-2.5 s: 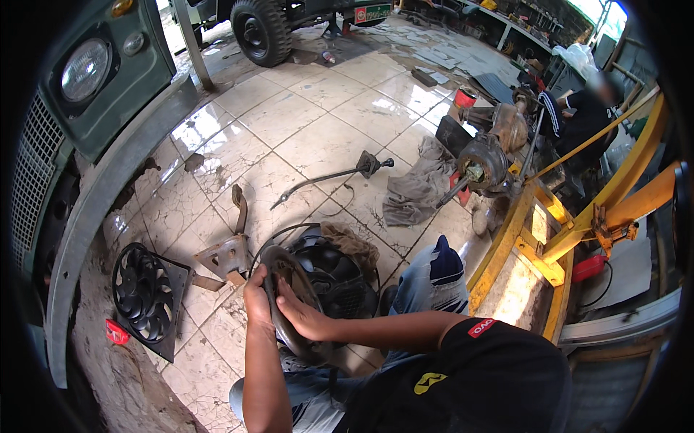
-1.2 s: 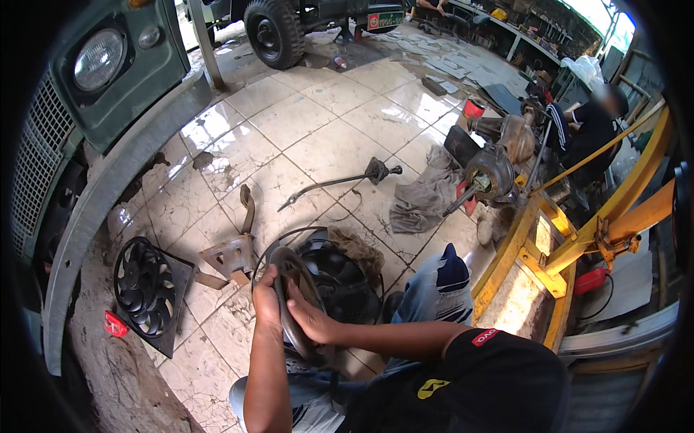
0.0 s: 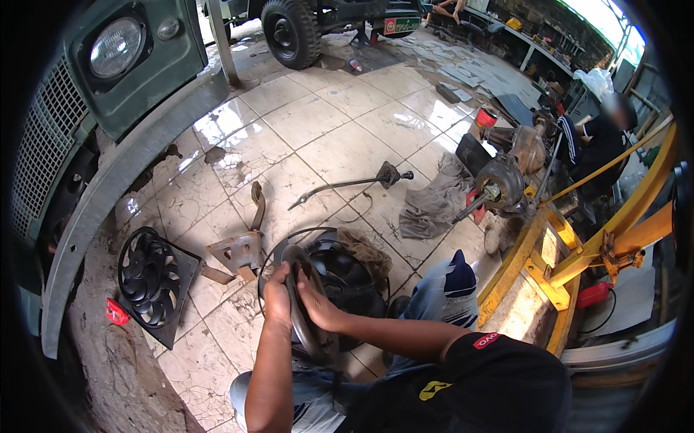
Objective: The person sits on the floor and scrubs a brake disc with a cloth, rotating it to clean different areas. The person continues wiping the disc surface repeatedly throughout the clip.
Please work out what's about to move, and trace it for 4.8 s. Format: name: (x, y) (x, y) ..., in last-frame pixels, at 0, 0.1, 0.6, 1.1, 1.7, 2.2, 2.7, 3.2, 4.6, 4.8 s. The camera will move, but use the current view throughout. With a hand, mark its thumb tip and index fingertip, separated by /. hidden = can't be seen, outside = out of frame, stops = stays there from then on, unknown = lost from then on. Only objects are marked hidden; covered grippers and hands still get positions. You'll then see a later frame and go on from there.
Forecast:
left hand: (280, 263)/(295, 262) (280, 263)/(294, 261) (278, 265)/(293, 266) (279, 262)/(295, 261) (275, 258)/(291, 259) (284, 256)/(300, 256) (283, 257)/(300, 258) (271, 258)/(288, 262) (268, 261)/(282, 259) (268, 258)/(282, 256)
right hand: (300, 285)/(299, 270) (300, 284)/(299, 269) (299, 302)/(294, 284) (297, 284)/(297, 267) (299, 288)/(294, 271) (303, 278)/(298, 267) (300, 277)/(296, 266) (294, 279)/(285, 271) (288, 285)/(283, 272) (289, 274)/(285, 268)

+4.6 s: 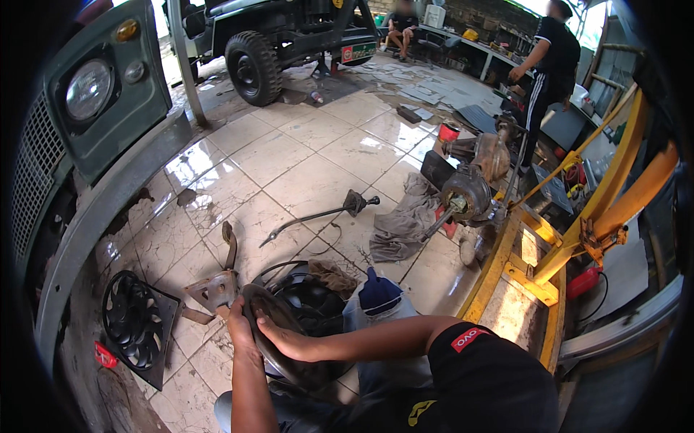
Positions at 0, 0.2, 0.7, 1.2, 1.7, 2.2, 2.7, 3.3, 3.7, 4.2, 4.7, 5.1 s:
left hand: (239, 298)/(253, 295) (239, 295)/(252, 292) (242, 292)/(258, 289) (243, 289)/(257, 289) (245, 294)/(259, 294) (253, 294)/(262, 298) stops
right hand: (260, 319)/(257, 308) (260, 309)/(259, 304) (271, 320)/(262, 308) (266, 306)/(260, 297) (267, 322)/(264, 309) (275, 317)/(268, 305) (272, 314)/(269, 302) unknown

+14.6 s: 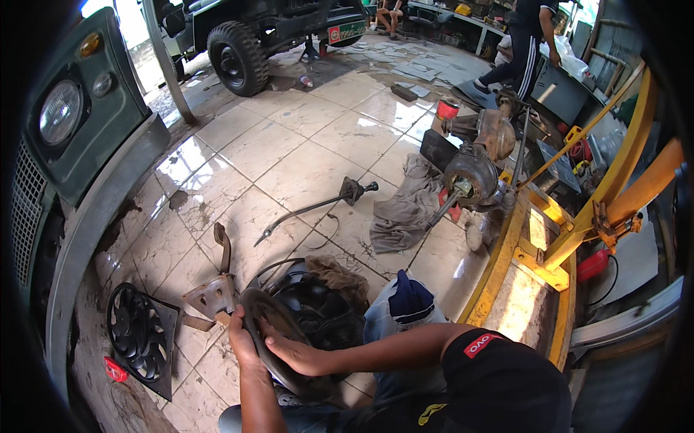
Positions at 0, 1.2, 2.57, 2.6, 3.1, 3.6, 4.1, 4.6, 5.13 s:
left hand: (238, 308)/(257, 306) (243, 303)/(257, 305) (246, 305)/(261, 315) (246, 307)/(261, 317) (243, 292)/(258, 303) (241, 298)/(257, 303) (240, 293)/(260, 294) stops
right hand: (268, 339)/(259, 319) (273, 334)/(262, 321) (269, 334)/(264, 314) (269, 334)/(263, 314) (261, 316)/(260, 300) (262, 334)/(259, 312) (259, 322)/(260, 301) (272, 349)/(259, 317) (278, 357)/(255, 312)

